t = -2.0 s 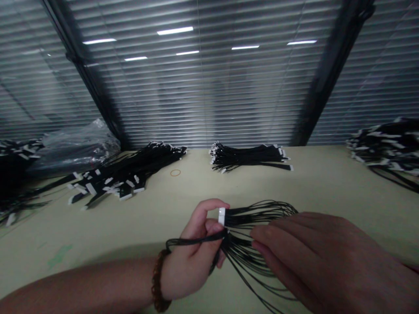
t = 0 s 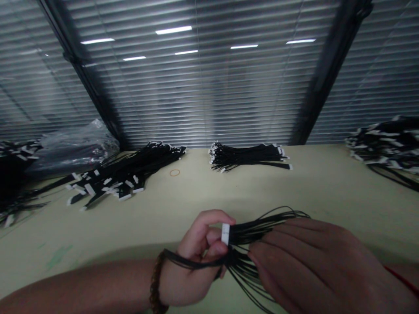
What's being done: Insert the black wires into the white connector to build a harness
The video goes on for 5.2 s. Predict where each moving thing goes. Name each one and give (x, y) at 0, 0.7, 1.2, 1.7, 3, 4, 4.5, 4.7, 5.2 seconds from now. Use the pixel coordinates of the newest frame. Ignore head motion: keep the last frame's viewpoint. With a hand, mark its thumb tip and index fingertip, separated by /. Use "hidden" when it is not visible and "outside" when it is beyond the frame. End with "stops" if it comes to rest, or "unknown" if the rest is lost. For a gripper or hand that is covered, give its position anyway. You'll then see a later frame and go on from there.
black wire harness with white connectors: (244, 242) (240, 240) (240, 236) (252, 222) (246, 236) (250, 265) (253, 274) (256, 265) (245, 252)
left hand: (221, 245)/(230, 224) (226, 247)/(236, 230) (229, 229)/(234, 220) (220, 205)/(217, 196) (224, 236)/(233, 217) (222, 223)/(219, 225) (227, 230)/(222, 237) (227, 217)/(228, 204) (231, 221)/(232, 235)
right hand: (263, 259)/(256, 269) (261, 269)/(255, 273) (256, 249)/(255, 257) outside/(267, 309) (266, 241)/(276, 256) (241, 224)/(239, 233) (245, 221)/(248, 232) (254, 217)/(262, 232) (250, 233)/(254, 244)

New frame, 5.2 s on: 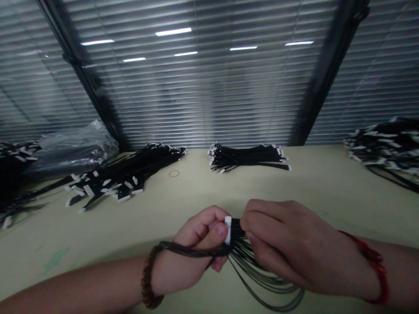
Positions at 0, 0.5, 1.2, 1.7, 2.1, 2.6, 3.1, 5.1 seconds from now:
black wire harness with white connectors: (244, 253) (246, 237) (246, 243) (246, 244) (246, 246) (243, 243) (245, 249) (253, 126)
left hand: (230, 222)/(232, 236) (225, 220)/(227, 230) (229, 233)/(230, 241) (231, 237)/(232, 243) (232, 239)/(232, 243) (231, 232)/(231, 236) (237, 232)/(234, 239) (239, 133)/(237, 151)
right hand: (249, 234)/(253, 244) (260, 252)/(262, 249) (276, 247)/(276, 270) (277, 250)/(272, 272) (282, 249)/(278, 274) (262, 257)/(269, 277) (256, 242)/(254, 244) (287, 28)/(321, 74)

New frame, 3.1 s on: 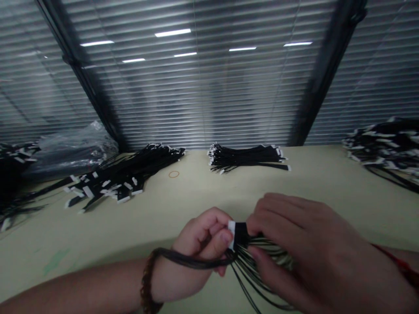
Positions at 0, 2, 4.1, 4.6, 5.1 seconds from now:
black wire harness with white connectors: (244, 249) (251, 126) (253, 151) (252, 151) (248, 143)
left hand: (236, 232)/(233, 239) (237, 133)/(236, 151) unknown
right hand: (255, 242)/(252, 244) (282, 32)/(316, 76) (278, 150)/(279, 148) (277, 148)/(278, 149) (274, 109)/(274, 110)

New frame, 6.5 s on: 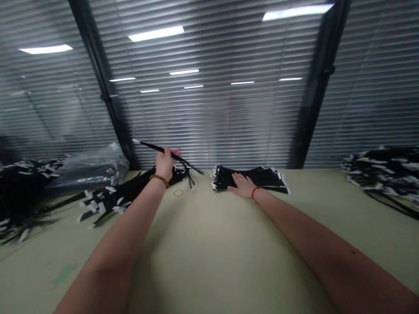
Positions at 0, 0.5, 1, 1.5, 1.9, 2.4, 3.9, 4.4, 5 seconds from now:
black wire harness with white connectors: (170, 154) (190, 151) (187, 153) (208, 144) (221, 154) (204, 160) (245, 176) (247, 182) (244, 193)
left hand: (169, 144)/(175, 146) (190, 131)/(190, 135) (176, 128)/(178, 133) (194, 145)/(190, 152) (202, 160)/(200, 162) (192, 147)/(193, 143) (233, 165)/(235, 158) (224, 174)/(228, 167) (247, 195)/(257, 202)
right hand: (229, 187)/(230, 178) (216, 158)/(209, 156) (242, 179)/(233, 172) (299, 121)/(294, 111) (356, 108)/(357, 89) (307, 212)/(300, 232) (246, 159)/(243, 153) (237, 169)/(245, 160) (240, 166)/(242, 175)

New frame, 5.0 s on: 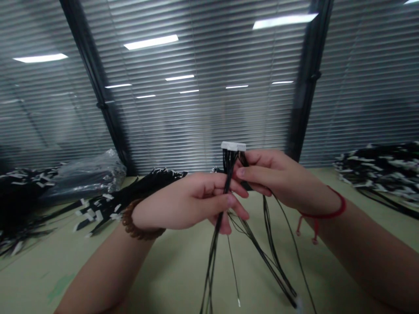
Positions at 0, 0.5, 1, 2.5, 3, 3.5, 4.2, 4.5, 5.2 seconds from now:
black wire harness with white connectors: (236, 196) (248, 187) (246, 186) (237, 193) (225, 172) (221, 192) (221, 192) (221, 198) (225, 200)
left hand: (238, 199)/(248, 205) (234, 191)/(222, 191) (240, 222)/(246, 201) (236, 187)/(229, 183) (216, 161)/(211, 167) (228, 195)/(219, 179) (222, 164)/(219, 164) (225, 169)/(224, 170) (231, 170)/(231, 177)
right hand: (232, 172)/(234, 179) (235, 163)/(232, 168) (245, 162)/(242, 171) (228, 180)/(226, 175) (238, 161)/(239, 159) (229, 176)/(229, 178) (224, 183)/(224, 183) (223, 185)/(225, 191) (224, 188)/(229, 197)

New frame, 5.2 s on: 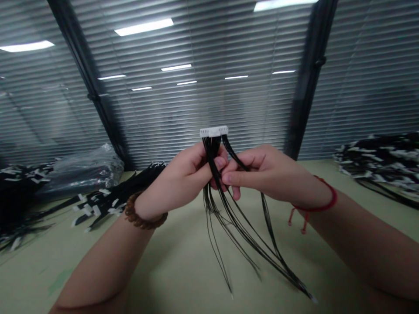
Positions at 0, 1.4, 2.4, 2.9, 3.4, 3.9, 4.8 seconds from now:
black wire harness with white connectors: (223, 192) (192, 175) (215, 184) (220, 189) (224, 188) (230, 168) (240, 191)
left hand: (228, 161)/(228, 168) (194, 133)/(190, 138) (226, 167)/(223, 163) (217, 153)/(216, 166) (211, 158)/(219, 163) (204, 154)/(211, 165) (240, 183)/(242, 181)
right hand: (221, 180)/(227, 190) (217, 223)/(222, 207) (220, 174)/(228, 178) (211, 199)/(211, 191) (216, 173)/(215, 187) (225, 154)/(228, 174) (234, 160)/(237, 174)

